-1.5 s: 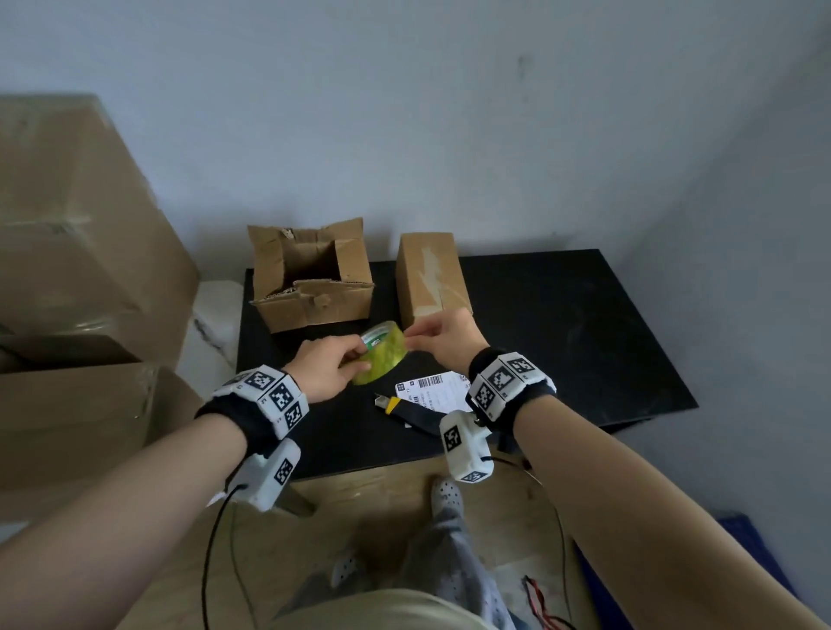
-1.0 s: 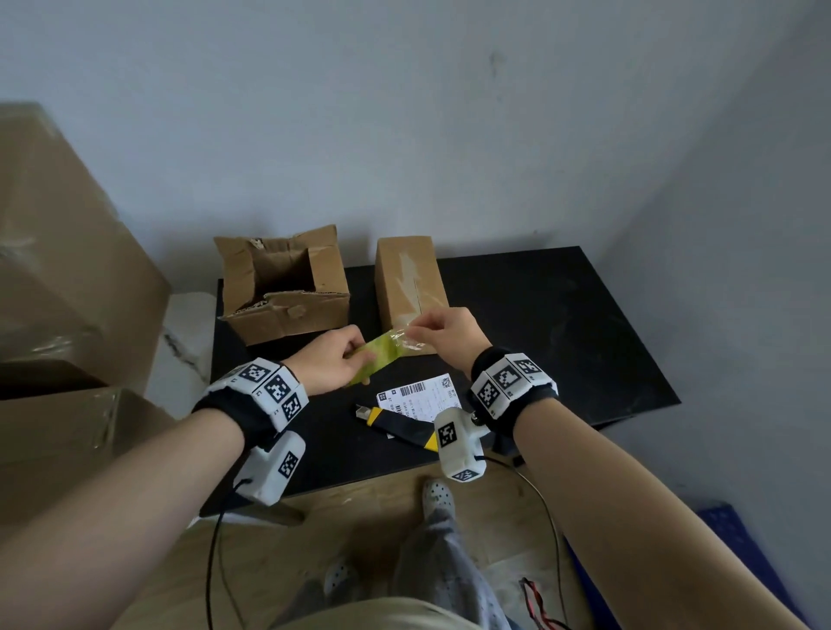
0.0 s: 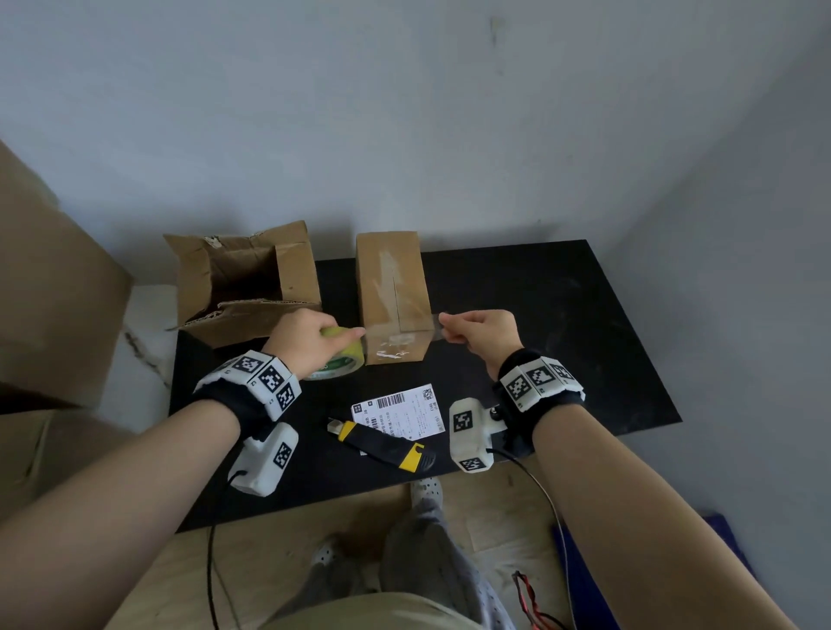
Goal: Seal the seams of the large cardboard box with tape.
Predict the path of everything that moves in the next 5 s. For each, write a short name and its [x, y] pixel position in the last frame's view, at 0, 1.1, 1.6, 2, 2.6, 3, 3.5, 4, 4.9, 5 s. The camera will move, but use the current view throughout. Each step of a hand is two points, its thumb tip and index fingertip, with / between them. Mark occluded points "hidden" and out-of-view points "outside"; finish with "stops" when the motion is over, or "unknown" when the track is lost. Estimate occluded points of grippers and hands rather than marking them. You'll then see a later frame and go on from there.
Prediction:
yellow-green tape roll: [336, 355] [334, 354] [334, 359] [349, 359] [353, 359] [355, 360] [335, 358] [329, 356] [325, 371] [325, 370]
closed cardboard box: [395, 294] [395, 294] [395, 294] [395, 294] [395, 294] [395, 294] [396, 286] [395, 289] [365, 324] [365, 324]
black and yellow utility knife: [382, 446] [382, 446] [382, 446] [382, 446] [382, 446] [382, 446] [382, 446] [382, 446] [361, 438] [369, 429]
left hand: [364, 330]/[334, 355] [370, 331]/[333, 350] [369, 326]/[331, 347] [383, 326]/[347, 345] [387, 325]/[350, 347] [380, 326]/[350, 354] [349, 344]/[348, 343] [350, 343]/[345, 335] [346, 348]/[348, 336] [346, 350]/[348, 338]
right hand: [440, 316]/[443, 324] [442, 324]/[446, 331] [437, 321]/[444, 332] [442, 311]/[459, 320] [407, 351]/[396, 318] [436, 347]/[436, 306] [396, 363]/[373, 325] [402, 358]/[376, 321] [388, 456]/[373, 422] [391, 452]/[380, 416]

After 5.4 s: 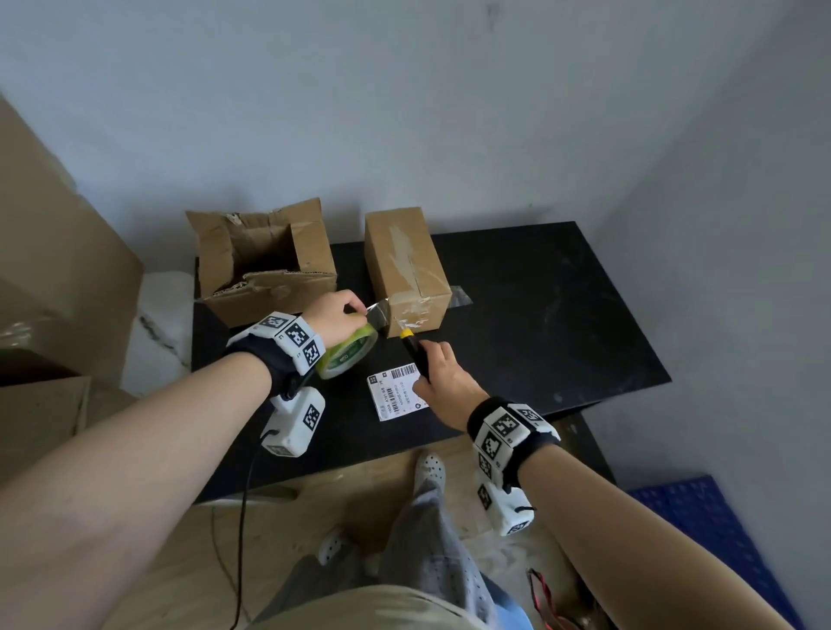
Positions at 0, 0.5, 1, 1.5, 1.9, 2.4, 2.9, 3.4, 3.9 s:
yellow-green tape roll: [345, 351] [350, 349] [360, 346] [362, 352] [355, 352] [348, 363] [351, 367] [323, 365] [323, 387]
black and yellow utility knife: [418, 353] [396, 330] [399, 331] [404, 337] [427, 363] [396, 384] [407, 398] stops
left hand: [365, 315]/[366, 311] [366, 309]/[364, 313] [371, 312]/[367, 317] [369, 317]/[366, 325] [365, 318]/[361, 322] [361, 326]/[364, 326] [364, 326]/[364, 325] [338, 342]/[339, 342] [341, 389]/[345, 377]
right hand: [417, 377]/[418, 344] [403, 350]/[406, 336] [421, 360]/[413, 340] [424, 359]/[419, 339] [445, 390]/[442, 369] [413, 405]/[399, 365] [420, 358]/[409, 338] [427, 343]/[393, 294] [423, 347]/[391, 297]

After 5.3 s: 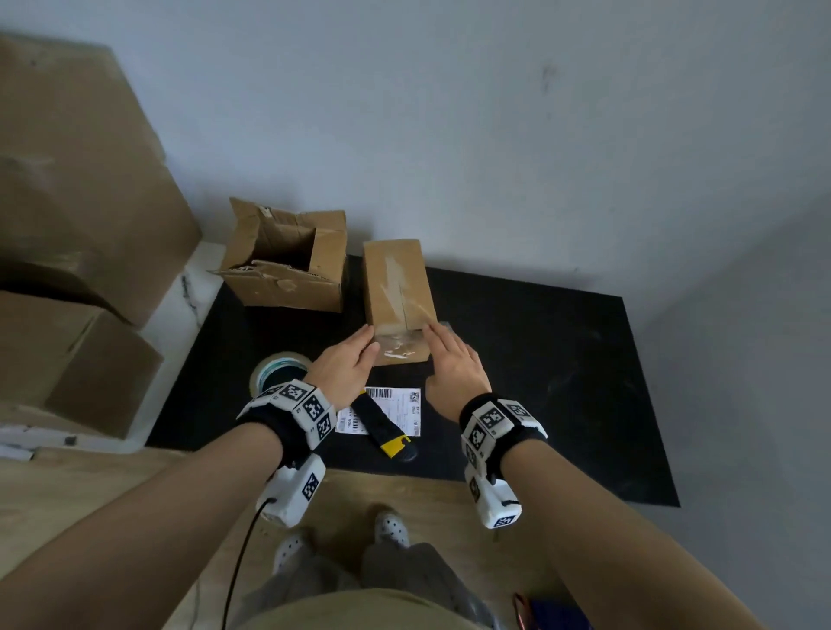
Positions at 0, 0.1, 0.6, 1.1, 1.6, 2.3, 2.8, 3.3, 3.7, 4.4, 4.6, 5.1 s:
closed cardboard box: [400, 297] [400, 298] [410, 294] [409, 295] [409, 293] [409, 284] [408, 286] [408, 285] [408, 285] [408, 281] [408, 279] [406, 270]
left hand: [375, 343]/[373, 322] [383, 340]/[377, 323] [385, 318]/[377, 296] [372, 329]/[373, 312] [375, 323]/[377, 315] [396, 326]/[393, 301] [381, 327]/[393, 301] [372, 322]/[378, 292] [371, 354]/[380, 334] [376, 329]/[373, 310] [372, 327]/[374, 307] [381, 325]/[381, 299]
right hand: [435, 372]/[426, 319] [436, 371]/[431, 317] [438, 364]/[433, 314] [449, 374]/[442, 322] [448, 369]/[440, 321] [410, 330]/[425, 314] [427, 331]/[430, 312] [436, 338]/[446, 305] [430, 361]/[428, 338] [431, 351]/[440, 316] [434, 350]/[436, 312] [428, 339]/[430, 304]

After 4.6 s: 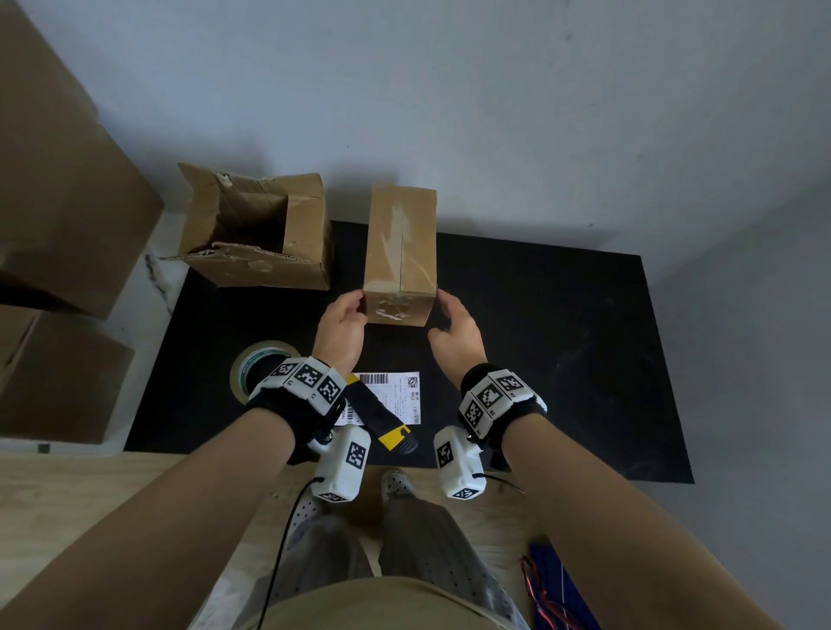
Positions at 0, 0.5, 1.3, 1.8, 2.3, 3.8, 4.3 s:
left hand: [360, 314]/[362, 288] [371, 309]/[370, 278] [360, 321]/[359, 272] [355, 313]/[359, 272] [351, 308]/[363, 272] [357, 314]/[354, 266] [359, 301]/[360, 253]
right hand: [432, 335]/[433, 291] [425, 323]/[426, 280] [448, 326]/[436, 283] [463, 294]/[451, 281] [433, 287]/[430, 254] [414, 295]/[424, 268] [420, 285]/[425, 276]

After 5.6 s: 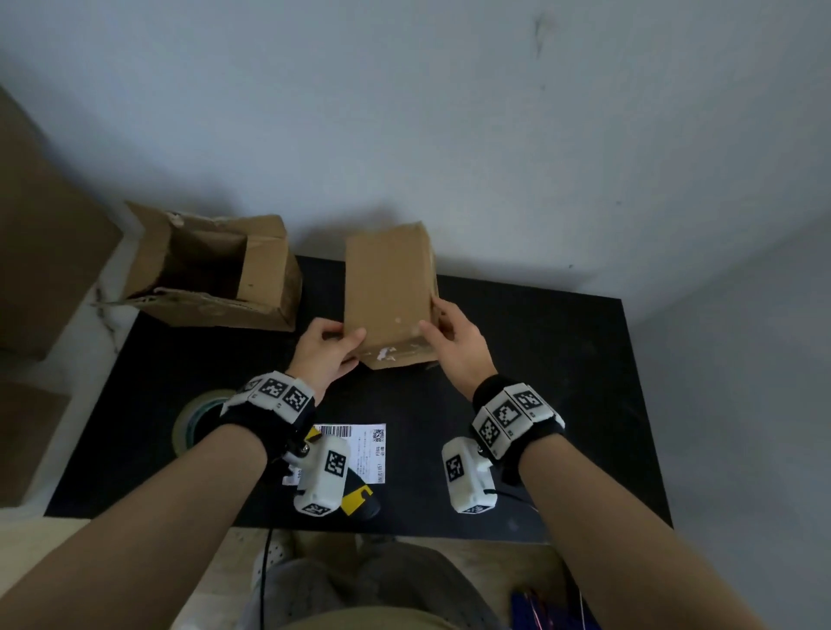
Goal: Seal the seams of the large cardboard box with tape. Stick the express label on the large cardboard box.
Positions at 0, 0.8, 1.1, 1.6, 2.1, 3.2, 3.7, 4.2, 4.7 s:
closed cardboard box: [391, 295] [416, 343] [408, 361] [389, 347] stops
black and yellow utility knife: [349, 483] [349, 483] [349, 483] [349, 483] [335, 480] [281, 498] stops
white printed express label: [352, 452] [352, 452] [352, 452] [352, 452] [351, 448] [381, 435] [358, 379] [321, 293] [339, 361]
left hand: [363, 332]/[353, 327] [360, 368]/[364, 339] [322, 395]/[338, 379] [320, 482]/[337, 442] [351, 514]/[352, 458] [326, 429]/[324, 405] [300, 366]/[303, 366] [314, 298]/[318, 314] [324, 292]/[324, 310]
right hand: [420, 320]/[432, 295] [446, 367]/[453, 337] [417, 387]/[412, 362] [370, 457]/[370, 426] [366, 452]/[377, 424] [425, 432]/[419, 432] [411, 372]/[414, 356] [315, 312]/[314, 314] [319, 312]/[320, 314]

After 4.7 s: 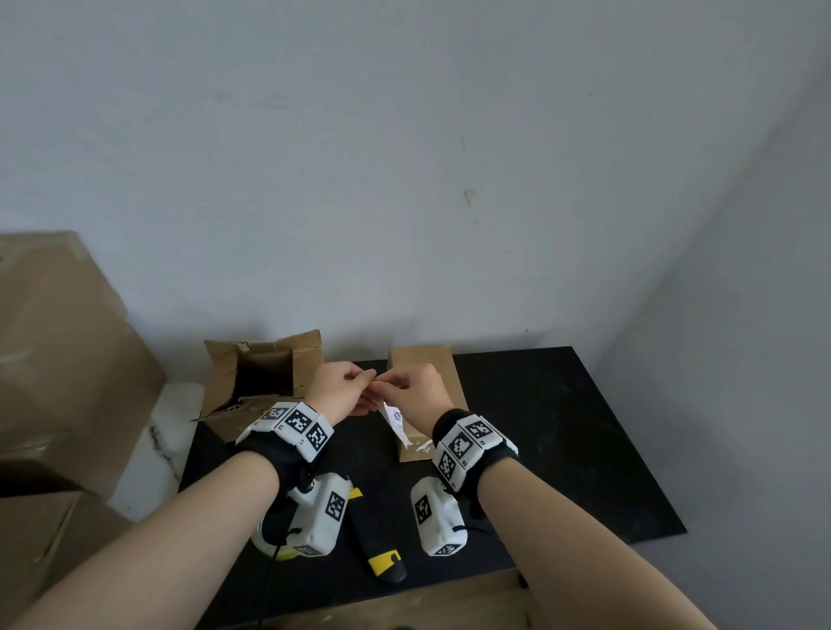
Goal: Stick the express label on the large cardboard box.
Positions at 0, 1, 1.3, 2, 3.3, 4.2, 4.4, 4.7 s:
white printed express label: [392, 416] [391, 393] [417, 396] [439, 378] [411, 372] [430, 387] stops
white label backing paper: hidden [372, 392] [365, 413] [350, 429] hidden [341, 424] stops
left hand: [372, 369]/[374, 382] [359, 385]/[361, 393] [337, 415]/[340, 417] [323, 421]/[312, 434] [392, 393]/[393, 378] [418, 409]/[406, 383] stops
right hand: [372, 383]/[371, 386] [410, 378]/[406, 382] [448, 379]/[443, 379] [463, 369]/[456, 373] [450, 360]/[434, 388] [444, 407]/[458, 388] stops

